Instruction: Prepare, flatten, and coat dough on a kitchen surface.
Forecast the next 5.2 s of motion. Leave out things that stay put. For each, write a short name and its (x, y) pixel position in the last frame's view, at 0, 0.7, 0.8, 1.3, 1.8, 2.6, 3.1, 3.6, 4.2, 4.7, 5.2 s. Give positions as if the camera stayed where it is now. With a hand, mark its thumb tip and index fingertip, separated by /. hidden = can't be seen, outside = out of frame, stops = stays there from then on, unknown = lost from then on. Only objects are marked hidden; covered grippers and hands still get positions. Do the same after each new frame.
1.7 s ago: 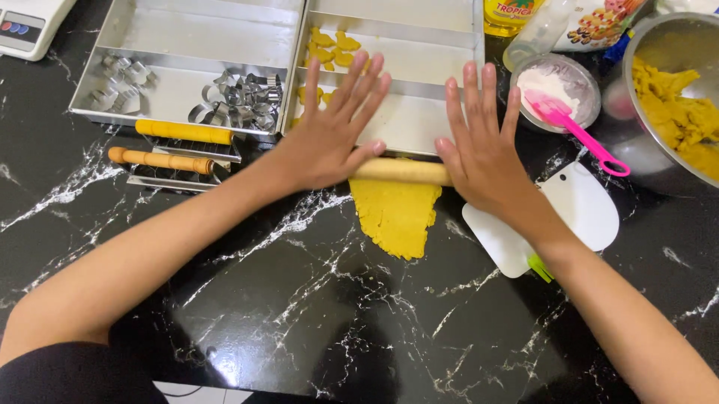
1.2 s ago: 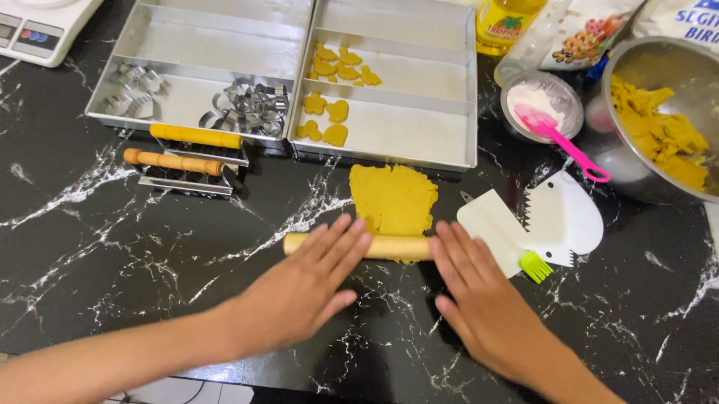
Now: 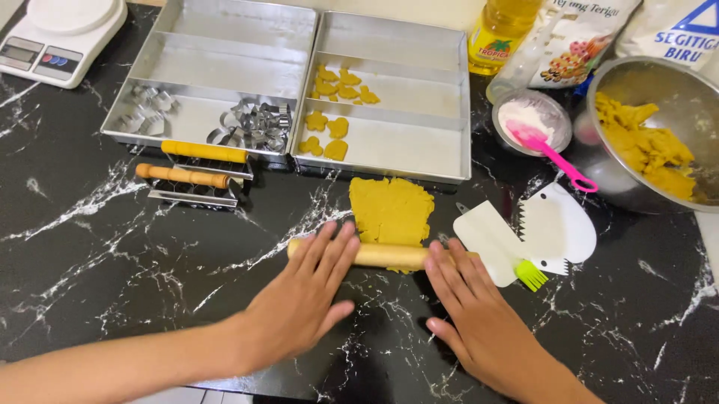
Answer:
wooden rolling pin: (384, 255) (394, 197) (395, 220) (396, 195) (397, 207) (396, 178) (399, 179) (406, 166) (433, 71) stops
white smooth-edged dough scraper: (490, 240) (490, 240) (490, 240) (490, 240) (490, 240) (490, 240) (490, 240) (490, 240) (490, 240) (490, 240) (513, 232)
left hand: (355, 304)/(350, 236) (369, 183)/(370, 128) (363, 232)/(368, 178) (371, 195)/(369, 130) (368, 222)/(369, 162) (374, 165)/(375, 104) (370, 166)/(372, 112) (371, 162)/(367, 112) (376, 168)/(378, 117) (376, 172)/(382, 127) (441, 258)/(457, 242)
right hand: (428, 321)/(427, 257) (440, 197)/(444, 145) (437, 244)/(444, 188) (437, 206)/(454, 150) (442, 224)/(445, 170) (437, 179)/(453, 120) (431, 200)/(446, 174) (443, 189)/(462, 164) (456, 110)/(473, 107) (446, 102)/(469, 86) (505, 244)/(515, 220)

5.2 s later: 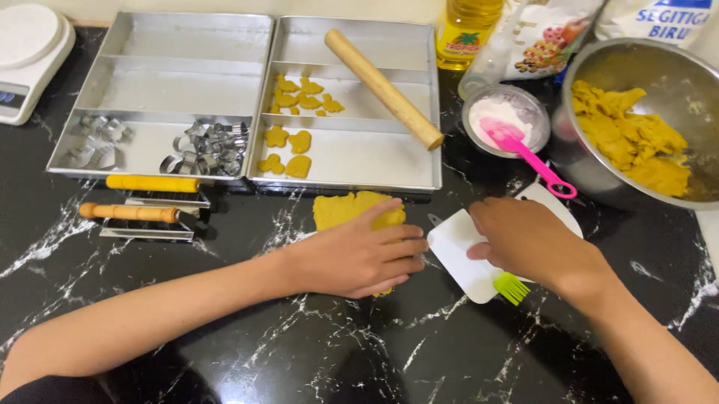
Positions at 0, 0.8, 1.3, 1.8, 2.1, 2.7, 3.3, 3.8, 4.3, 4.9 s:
flattened piece of yellow dough: (356, 219) (356, 219) (356, 219) (356, 219) (356, 219) (356, 219) (356, 219) (356, 219) (358, 251) (353, 252)
white smooth-edged dough scraper: (465, 254) (446, 249) (443, 249) (442, 249) (446, 250) (457, 245) (450, 239) (434, 231) (422, 236) (421, 234)
left hand: (404, 281)/(419, 263) (408, 289)/(420, 260) (400, 289)/(414, 258) (402, 293)/(417, 263) (403, 292)/(419, 265) (404, 292)/(407, 266) (392, 289)/(389, 265) (377, 252)/(374, 228) (368, 265)/(393, 220) (369, 241)/(383, 222)
right hand: (475, 257)/(484, 231) (456, 276)/(443, 208) (481, 285)/(435, 198) (462, 282)/(432, 201) (460, 280)/(432, 203) (444, 243)/(462, 199) (441, 225)/(457, 197) (429, 199)/(436, 195) (416, 211)/(415, 206) (417, 219)/(416, 202)

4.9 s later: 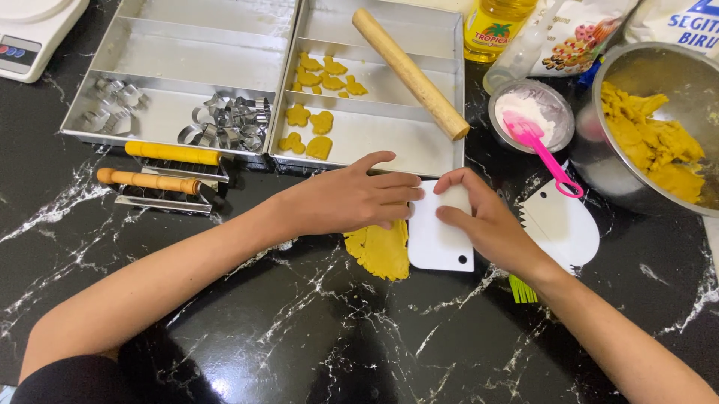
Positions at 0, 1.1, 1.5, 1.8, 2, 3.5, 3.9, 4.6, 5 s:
flattened piece of yellow dough: (380, 238) (378, 238) (388, 232) (402, 234) (392, 233) (397, 249) (393, 256) (395, 256) (398, 258)
white smooth-edged dough scraper: (440, 227) (469, 236) (477, 225) (481, 219) stops
left hand: (389, 229)/(405, 211) (389, 227)/(382, 206) (393, 226)/(383, 201) (407, 222)/(399, 204) (406, 219)/(394, 204) (373, 246)/(356, 229) (366, 252)/(358, 229) (366, 275)/(370, 218) (385, 284)/(389, 224)
right hand: (438, 211)/(438, 194) (457, 228)/(461, 175) (467, 224)/(473, 173) (453, 216)/(426, 196) (427, 237)/(412, 213) (422, 248)/(421, 246) (413, 266)/(418, 239) (407, 296)/(410, 229) (417, 303)/(413, 228)

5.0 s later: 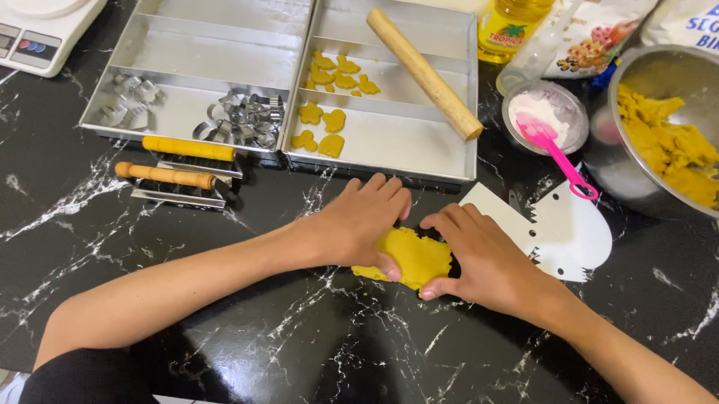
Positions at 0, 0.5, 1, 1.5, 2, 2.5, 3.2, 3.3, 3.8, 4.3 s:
white smooth-edged dough scraper: (500, 220) (500, 220) (500, 220) (500, 220) (500, 220) (503, 224) (485, 226) (473, 235) stops
green silicone pastry brush: (539, 291) (539, 291) (539, 291) (539, 291) (539, 291) (539, 291) (539, 291) (539, 291) (528, 300) (528, 303)
pink plastic spoon: (556, 155) (556, 155) (556, 155) (556, 155) (574, 150) (581, 155) stops
left hand: (395, 282)/(400, 221) (385, 280)/(407, 234) (417, 283)/(423, 232) (428, 300)/(460, 260) (424, 303)/(458, 263) (430, 306)/(454, 255) (428, 291)/(453, 243) (428, 289)/(452, 240) (432, 290)/(444, 228) (432, 291)/(446, 228)
right hand: (427, 302)/(424, 226) (426, 298)/(437, 224) (456, 284)/(474, 235) (490, 265)/(508, 234) (543, 212)/(562, 208) (517, 242)/(517, 195) (505, 245)/(497, 193) (511, 243)/(500, 194) (518, 276)/(508, 199) (506, 283)/(513, 209)

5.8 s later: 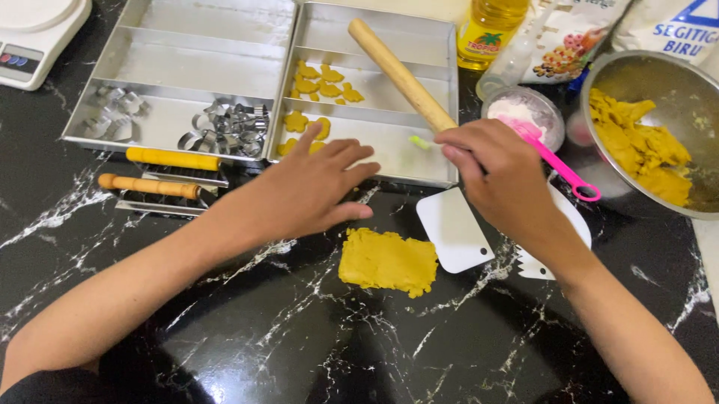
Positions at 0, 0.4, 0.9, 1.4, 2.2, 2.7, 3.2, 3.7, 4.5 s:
green silicone pastry brush: (421, 143) (360, 150) (374, 151) (353, 242) (366, 256) (412, 258) (391, 231) (340, 272) (415, 249)
left hand: (373, 217)/(378, 163) (329, 212)/(333, 166) (330, 227)/(337, 195) (319, 239)/(311, 215) (327, 256)/(323, 233) (337, 255)/(339, 233) (337, 253)/(341, 232) (329, 247)/(332, 226) (335, 253)/(333, 234)
right hand: (446, 150)/(442, 141) (429, 127)/(430, 122) (458, 127)/(456, 122) (408, 204)/(399, 205) (413, 201)/(406, 200) (430, 199)/(422, 201) (413, 206)/(407, 206) (393, 212)/(387, 212) (425, 203)/(420, 202)

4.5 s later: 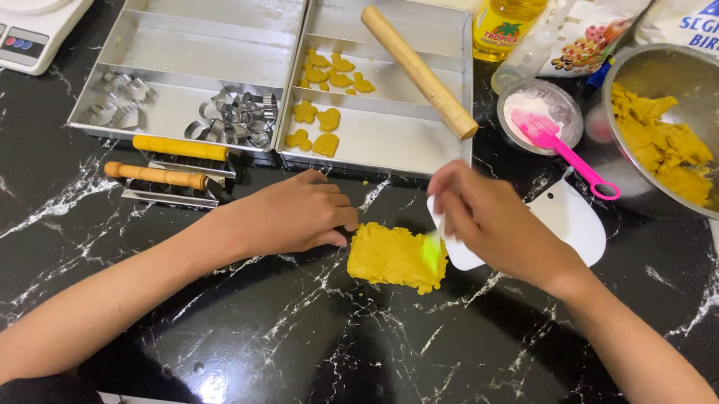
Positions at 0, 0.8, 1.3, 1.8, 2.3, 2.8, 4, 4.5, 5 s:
wooden rolling pin: (419, 72) (419, 72) (419, 72) (419, 72) (419, 72) (416, 68) (385, 248) (377, 276) (377, 273)
white smooth-edged dough scraper: (458, 240) (458, 240) (458, 240) (458, 240) (483, 234) (490, 242) stops
green silicone pastry brush: (431, 252) (370, 254) (377, 243) (539, 264) stops
left hand: (345, 252)/(342, 231) (341, 247)/(340, 225) (338, 240)/(336, 217) (341, 241)/(336, 222) (340, 241)/(334, 222) (366, 186)/(357, 167) (372, 222)/(380, 165) (356, 272)/(363, 214) (357, 266)/(364, 208)
right hand: (440, 202)/(434, 200) (421, 195)/(413, 192) (431, 192)/(423, 184) (479, 214)/(500, 198) (482, 242)/(508, 199) (427, 111)/(445, 81) (424, 222)/(433, 172) (416, 271)/(414, 216) (414, 265)/(414, 208)

